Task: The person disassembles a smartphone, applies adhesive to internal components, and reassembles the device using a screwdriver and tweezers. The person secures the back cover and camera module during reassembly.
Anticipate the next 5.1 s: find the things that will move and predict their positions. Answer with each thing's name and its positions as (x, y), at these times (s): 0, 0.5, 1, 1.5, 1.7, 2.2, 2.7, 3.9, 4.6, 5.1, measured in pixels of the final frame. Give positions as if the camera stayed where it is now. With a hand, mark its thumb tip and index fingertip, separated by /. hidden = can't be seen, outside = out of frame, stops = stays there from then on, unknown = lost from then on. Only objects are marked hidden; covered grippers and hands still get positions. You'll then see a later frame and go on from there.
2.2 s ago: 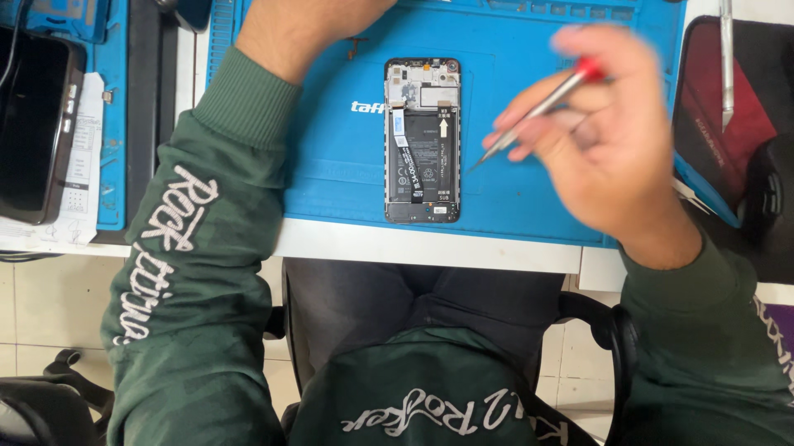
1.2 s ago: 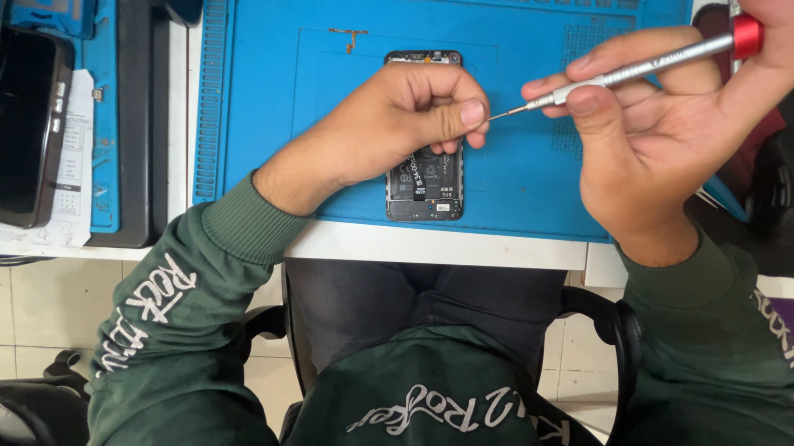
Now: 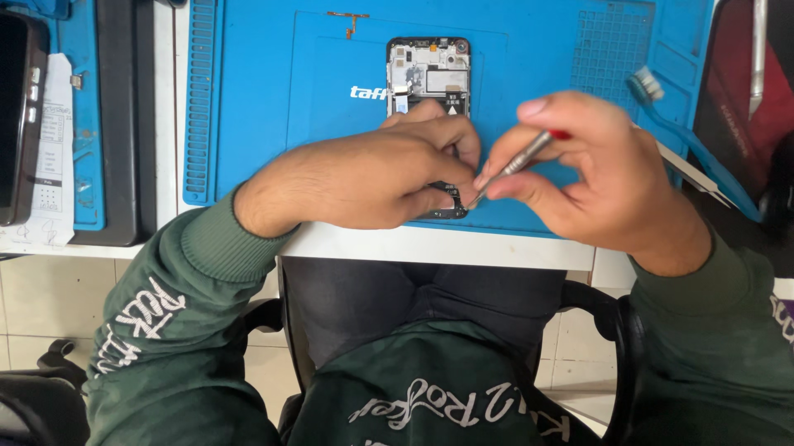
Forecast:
silver screwdriver with red cap: (521, 159) (536, 151) (536, 166) (513, 184) (505, 190) (494, 211) hidden (554, 237) (585, 206) (595, 208)
left hand: (452, 216)/(468, 211) (467, 211)/(466, 206) (464, 207)/(465, 215) (451, 208)/(460, 214) (450, 208)/(458, 215) (438, 190)/(456, 201) (376, 222)/(378, 178) (338, 214)/(359, 206) (338, 235)/(319, 183) (323, 227)/(307, 182)
right hand: (495, 184)/(527, 107) (501, 173)/(553, 99) (499, 192)/(543, 109) (483, 203)/(509, 135) (479, 210)/(493, 157) (484, 238)/(481, 213) (469, 209)/(468, 172) (534, 252)/(544, 225) (536, 243)/(576, 206) (530, 253)/(577, 223)

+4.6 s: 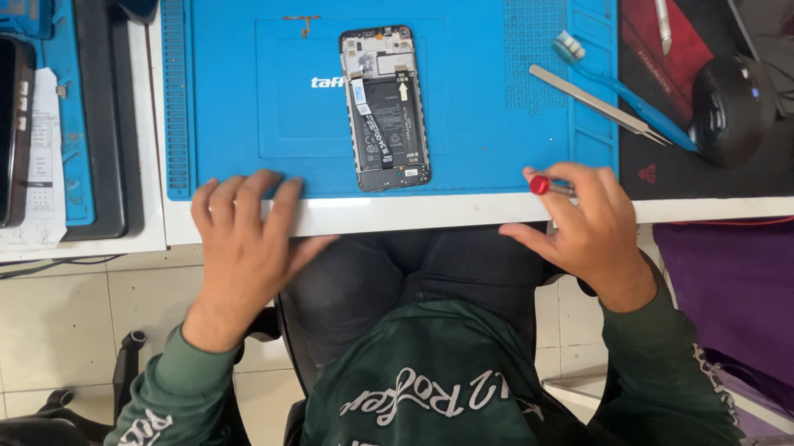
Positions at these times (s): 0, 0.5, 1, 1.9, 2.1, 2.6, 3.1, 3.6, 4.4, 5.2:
silver screwdriver with red cap: (550, 187) (558, 188) (564, 202) (701, 41) (698, 29) (708, 89) stops
opened smartphone: (385, 108) (385, 108) (385, 108) (384, 157) (377, 161) (369, 169) (376, 193) (380, 184) (393, 180) (400, 200)
small orange T-shaped flex cable: (305, 21) (305, 21) (305, 21) (305, 21) (305, 21) (305, 21) (336, 78) (412, 94) (412, 136) (414, 137)
blue toothbrush: (624, 92) (624, 92) (624, 92) (666, 72) (681, 61) (671, 98) stops
left hand: (325, 238)/(301, 187) (311, 234)/(292, 190) (315, 241)/(299, 215) (450, 219)/(362, 140) (426, 222)/(359, 142) (370, 230)/(328, 148) (343, 213)/(339, 135) (399, 110)/(395, 98) (386, 232)/(373, 164) (392, 126)/(382, 125)
right hand: (509, 224)/(536, 183) (506, 235)/(542, 200) (511, 243)/(548, 216) (651, 93)/(667, 67) (658, 90)/(684, 54) (323, 83)/(323, 63) (354, 82)/(356, 67) (437, 104)/(441, 86) (434, 147)/(437, 132) (433, 152)/(439, 139)

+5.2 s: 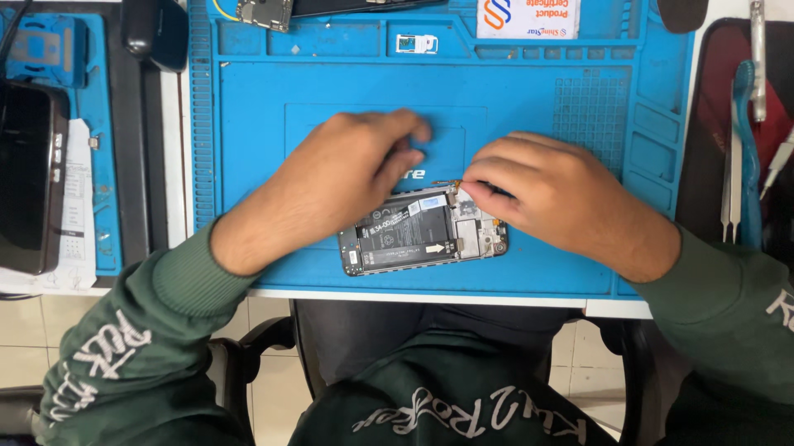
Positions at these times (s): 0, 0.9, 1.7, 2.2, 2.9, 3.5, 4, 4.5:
opened smartphone: (423, 228) (423, 228) (423, 228) (423, 228) (423, 228) (423, 228) (423, 228) (425, 258)
small orange T-shaped flex cable: (452, 185) (431, 162) stops
black adhesive tube: hidden hidden hidden hidden (622, 123) (617, 136) (589, 145) (583, 189)
white adhesive tube cap: hidden hidden hidden hidden (484, 159) (346, 116) (301, 122) (301, 122)
left hand: (428, 167)/(415, 161) (436, 164)/(447, 151) (411, 118)/(417, 111) (409, 108)/(415, 67) (491, 130)/(486, 94) (354, 90)/(334, 100) (451, 158)/(448, 151) (414, 246)/(432, 224)
right hand: (469, 195)/(477, 182) (668, 108)/(677, 91) outside unknown

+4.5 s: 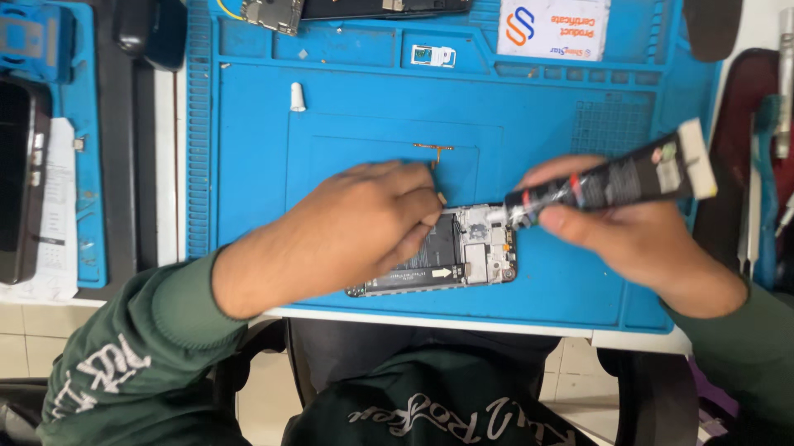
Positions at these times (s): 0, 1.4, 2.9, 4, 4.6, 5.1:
opened smartphone: (429, 250) (426, 257) (437, 268) (425, 280) (431, 283) (433, 286)
black adhesive tube: (602, 183) (584, 242) (627, 208) (624, 265) (633, 269) (642, 276)
left hand: (419, 238)/(439, 216) (392, 275)/(448, 249) (397, 311)/(405, 299) (410, 303)/(424, 286) (408, 304)/(427, 286) (398, 295)/(418, 299)
right hand: (542, 217)/(534, 188) (522, 262)/(509, 220) (576, 234)/(557, 197) (548, 290)/(534, 246) (566, 291)/(551, 246) (579, 299)/(564, 250)

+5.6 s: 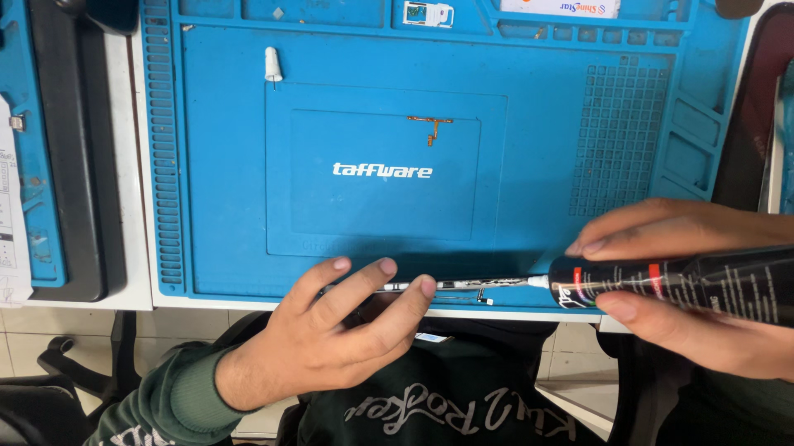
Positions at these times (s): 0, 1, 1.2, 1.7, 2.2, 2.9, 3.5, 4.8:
opened smartphone: (434, 287) (434, 287) (432, 289) (438, 246) (446, 249) stops
black adhesive tube: (680, 285) (673, 285) (676, 282) (760, 130) (789, 103) outside outside (504, 263)
white adhesive tube cap: (273, 64) (273, 64) (273, 64) (273, 64) (273, 64) (511, 129) (583, 202) (644, 223)
left hand: (389, 299)/(411, 308) (387, 301)/(403, 314) (397, 305)/(403, 314) (410, 295)/(416, 255) (387, 270)/(378, 162) (512, 171)/(511, 124) (584, 217)/(567, 202) (541, 305)/(615, 202)
right hand: (612, 300)/(601, 248) (614, 298)/(600, 248) (619, 298)/(604, 244) (676, 130)/(710, 89) (689, 105)/(706, 38) (783, 181)/(750, 129) (774, 225)/(733, 165) (679, 213)/(753, 223)

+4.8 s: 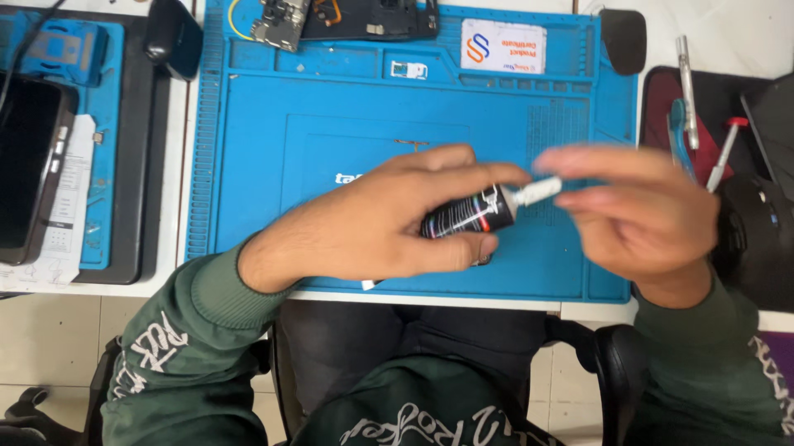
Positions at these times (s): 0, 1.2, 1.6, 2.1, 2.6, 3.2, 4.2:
small orange T-shaped flex cable: (413, 144) hidden (425, 148) (451, 142) (455, 203) (440, 208) (451, 212)
black adhesive tube: (453, 219) (413, 146) (218, 115) (248, 121) stops
white adhesive tube cap: (541, 190) (467, 145) (312, 101) (318, 109) stops
left hand: (479, 244)/(515, 170) (392, 164)/(405, 118) (319, 140)/(316, 94) (407, 250)/(410, 205) (393, 236)/(433, 209) (421, 227)/(424, 201) (432, 222)/(431, 212)
right hand: (563, 184)/(587, 167) (494, 141)/(489, 119) (446, 153)/(448, 141) (459, 160)/(472, 151) (485, 202)/(477, 194) (464, 221)/(458, 209) (695, 242)/(702, 248)

